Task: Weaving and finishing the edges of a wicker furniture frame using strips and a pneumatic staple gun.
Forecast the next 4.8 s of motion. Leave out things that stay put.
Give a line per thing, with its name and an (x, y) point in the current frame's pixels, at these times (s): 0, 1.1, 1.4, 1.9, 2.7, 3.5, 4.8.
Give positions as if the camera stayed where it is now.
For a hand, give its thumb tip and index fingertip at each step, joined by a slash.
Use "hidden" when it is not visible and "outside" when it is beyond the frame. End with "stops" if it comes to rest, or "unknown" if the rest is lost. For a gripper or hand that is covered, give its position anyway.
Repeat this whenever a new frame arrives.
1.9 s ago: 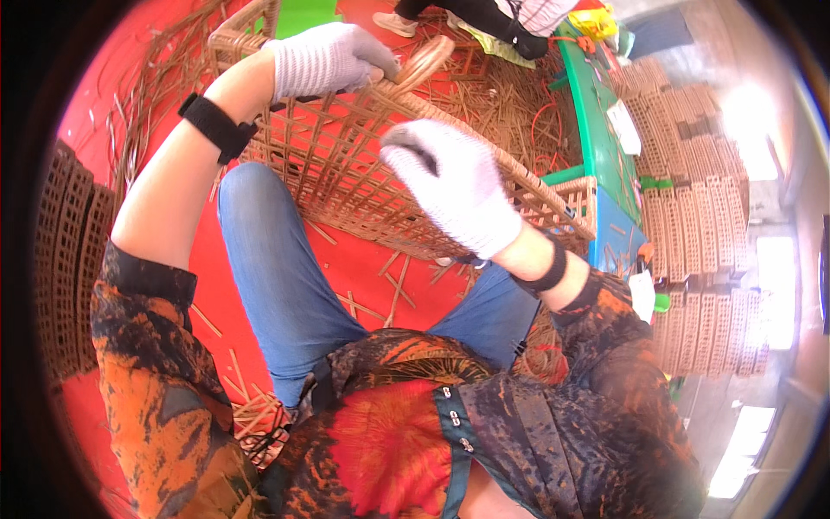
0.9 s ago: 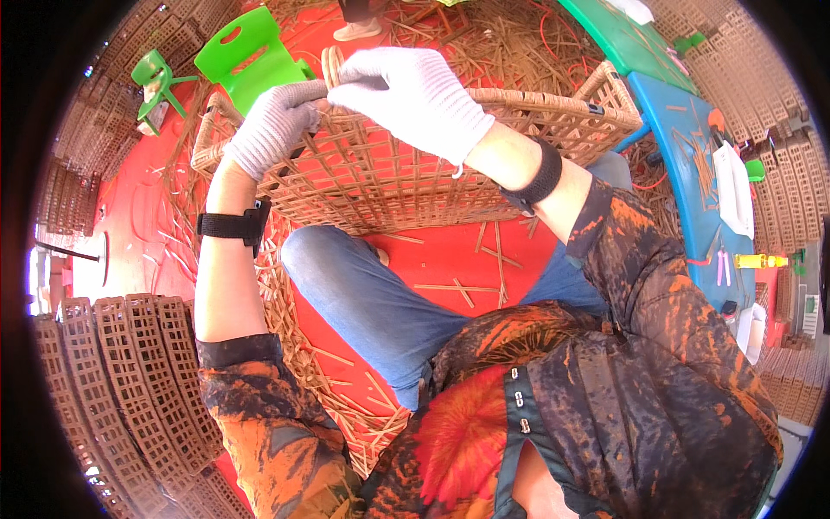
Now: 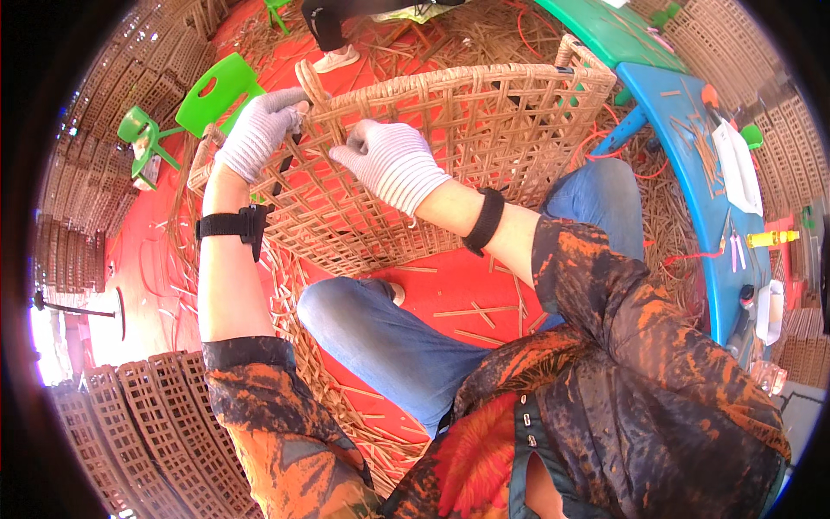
woven wicker frame: (415, 162) (403, 176) (402, 169) (397, 176) (389, 168) (390, 168) (405, 172)
wicker binding strip: (313, 86) (339, 200) (306, 137) (347, 200) (318, 80) (310, 72) (337, 158)
left hand: (303, 106)/(304, 100) (306, 126)/(327, 107) (304, 126)/(322, 109) (303, 112)/(318, 100) (310, 101)/(313, 95) (306, 109)/(312, 102) (328, 152)/(315, 129)
right hand: (336, 154)/(358, 146) (346, 174)/(334, 165) (336, 201)/(321, 198) (356, 170)/(339, 168) (276, 29)/(279, 39) (279, 38)/(282, 50) (332, 224)/(328, 219)

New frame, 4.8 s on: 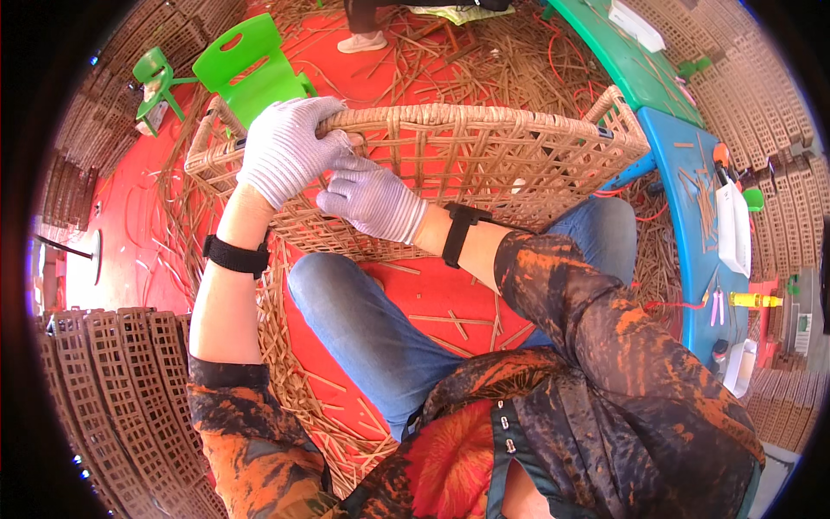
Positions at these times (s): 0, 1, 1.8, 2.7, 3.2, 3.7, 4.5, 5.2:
woven wicker frame: (421, 175) (409, 179) (414, 181) (418, 159) (437, 157) (434, 161) (405, 166) (395, 172)
wicker binding strip: (353, 145) (345, 192) (349, 195) (294, 151) (311, 153) (337, 158) (346, 160) (340, 177)
gray pneumatic staple gun: (717, 361) (717, 361) (717, 361) (717, 361) (715, 375) (760, 347) (456, 127) (493, 135)
left hand: (348, 138)/(339, 111) (351, 122)/(343, 94) (344, 128)/(341, 97) (284, 79)/(292, 61) (304, 91)/(306, 71) (332, 96)/(336, 72) (352, 92)/(356, 68) (325, 124)/(339, 81)
right hand: (335, 211)/(333, 205) (372, 138)/(364, 115) (374, 134)/(361, 114) (743, 333)/(746, 334) (709, 360)/(720, 359) (764, 351)/(766, 345) (421, 170)/(429, 156) (455, 180)/(459, 164)

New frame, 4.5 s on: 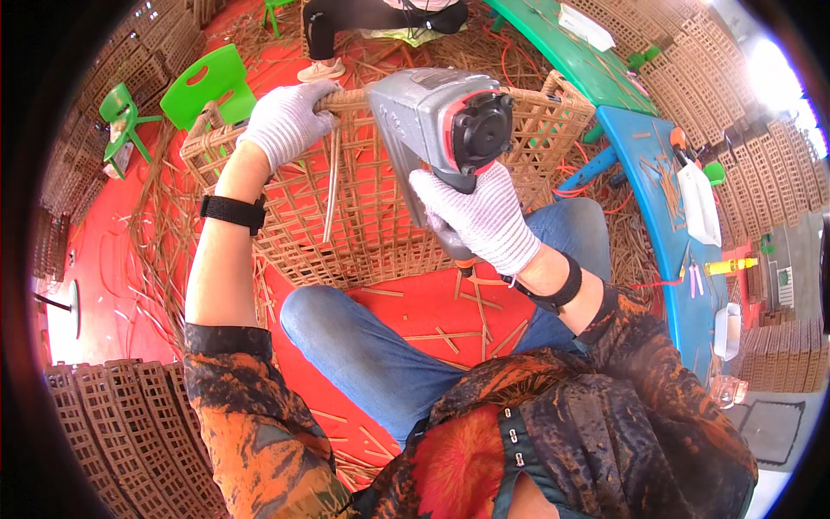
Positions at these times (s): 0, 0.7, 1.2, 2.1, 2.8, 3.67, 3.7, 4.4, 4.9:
wicker binding strip: (332, 184) (333, 199) (333, 199) (300, 139) (330, 185) (331, 182) (331, 181) (340, 170) (324, 169)
gray pneumatic staple gun: (438, 143) (474, 147) (483, 164) (495, 163) (487, 162) (471, 160) (468, 161) (468, 162) (474, 175)
left hand: (331, 118)/(332, 94) (309, 149)/(323, 105) (314, 187)/(341, 169) (302, 168)/(305, 150) (334, 181)/(323, 150) (331, 196)/(321, 161) (331, 199)/(321, 157) (337, 193)/(347, 180) (317, 195)/(313, 190)
right hand: (415, 185)/(419, 171) (447, 191)/(448, 176) (464, 210)/(465, 192) (466, 210)/(469, 197) (465, 204)/(468, 186) (458, 191)/(460, 199) (458, 192)/(459, 200) (451, 204)/(451, 198) (450, 230)/(455, 202)

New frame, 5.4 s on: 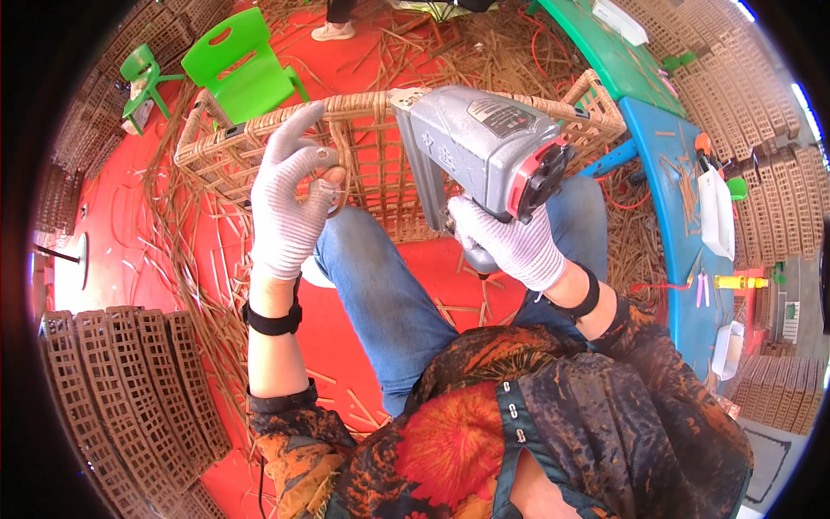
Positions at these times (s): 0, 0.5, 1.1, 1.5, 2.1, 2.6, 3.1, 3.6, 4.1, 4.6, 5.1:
woven wicker frame: (383, 166) (383, 166) (383, 166) (369, 171) (359, 171) (359, 171) (367, 172) (373, 172) (368, 167) (365, 165) (361, 165)
wicker binding strip: (340, 162) (329, 149) (296, 142) (256, 129) (273, 118) (285, 114) (303, 127) (298, 154) (310, 157) (294, 163) (311, 148)
gray pneumatic staple gun: (473, 158) (480, 163) (471, 174) (447, 176) (427, 177) (416, 171) (403, 191) (457, 171) (423, 160) (430, 161) (412, 157)
left hand: (335, 168)/(332, 160) (330, 155)/(311, 118) (288, 130)/(296, 108) (289, 111)/(303, 96) (329, 130)/(319, 107) (320, 130)/(321, 101) (320, 132)/(321, 102) (322, 132)/(325, 115) (319, 128)/(327, 117) (321, 125)/(331, 107) (318, 125)/(332, 106)
right hand: (445, 214)/(455, 185) (454, 223)/(462, 189) (446, 246)/(455, 201) (432, 240)/(423, 213) (409, 249)/(413, 199) (384, 231)/(391, 209) (383, 211)/(390, 229) (427, 213)/(429, 191) (392, 208)/(398, 196) (397, 212)/(406, 195) (384, 205)/(391, 204)

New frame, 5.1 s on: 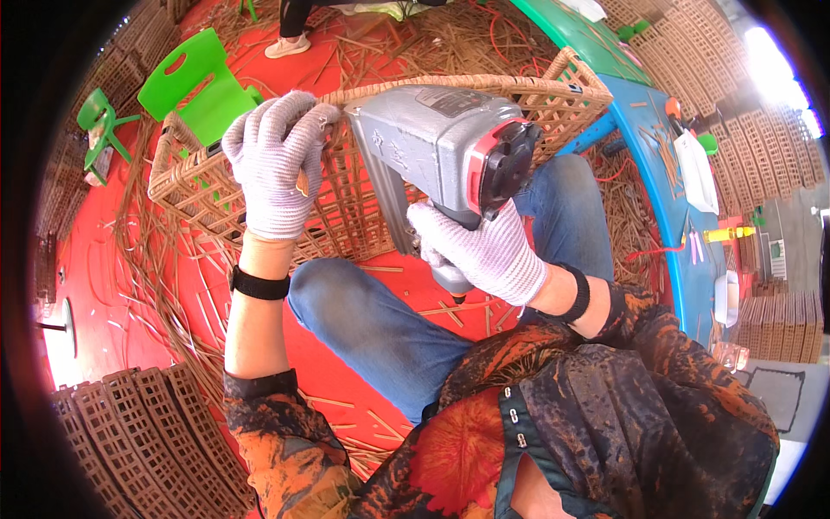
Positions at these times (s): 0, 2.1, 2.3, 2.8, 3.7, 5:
woven wicker frame: (359, 175) (394, 176) (415, 175) (443, 164) (434, 189) (411, 198)
wicker binding strip: (311, 162) (308, 143) (304, 152) (277, 172) (229, 213) (319, 144)
gray pneumatic staple gun: (437, 158) (599, 120) (700, 134) (715, 269) hidden hidden
metal awl with red cord: (685, 230) (685, 230) (685, 230) (685, 230) (678, 182) (394, 137)
left hand: (315, 135)/(332, 111) (326, 134)/(321, 99) (332, 133)/(320, 101) (279, 128)/(253, 109) (278, 178)/(278, 151) (307, 135)/(307, 126)
right hand: (414, 214)/(420, 213) (573, 117)/(558, 121) (701, 130)/(680, 117) (712, 260)/(712, 268) (674, 197)/(673, 189) (408, 108)/(411, 103)

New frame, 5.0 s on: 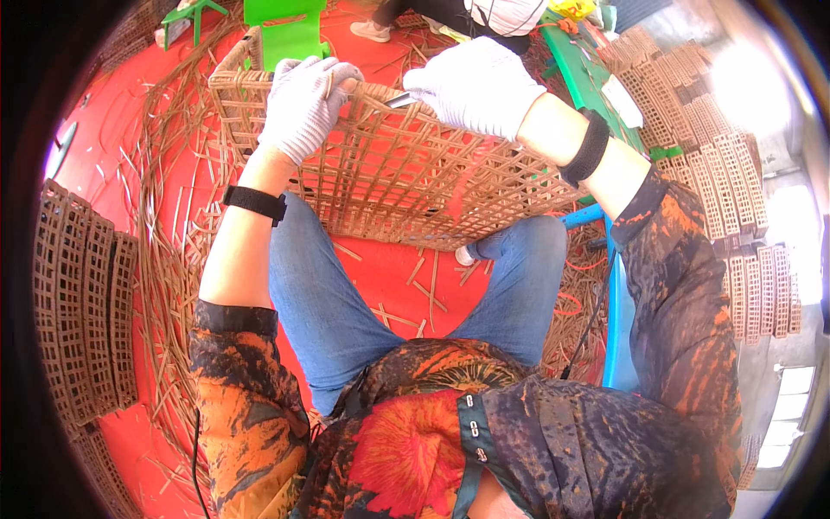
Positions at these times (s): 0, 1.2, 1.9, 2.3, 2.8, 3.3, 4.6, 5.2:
woven wicker frame: (396, 169) (396, 167) (393, 166) (394, 173) (418, 169) (395, 158) (397, 178) (392, 172)
wicker binding strip: (353, 93) (348, 124) (339, 120) (330, 121) hidden hidden (355, 132) (357, 138)
metal awl with red cord: (405, 100) (396, 96) (428, 37) (421, 133) (612, 244) (613, 312) hidden hidden
pink-handled cutting pliers: (642, 343) (642, 343) (642, 343) (642, 343) (642, 343) (642, 343) (431, 163) (424, 143)
left hand: (349, 82)/(353, 77) (349, 124)/(344, 116) (347, 119)/(343, 111) (333, 119)/(332, 113) (296, 103)/(293, 126) (293, 79)/(283, 92) (353, 129)/(362, 143) (346, 137)/(360, 147)
right hand: (426, 92)/(430, 92) (424, 90)/(421, 87) (458, 60)/(454, 55) (434, 124)/(422, 144) (614, 257)/(605, 256) (637, 355)/(643, 357) (435, 178)/(425, 170) (434, 154)/(436, 157)

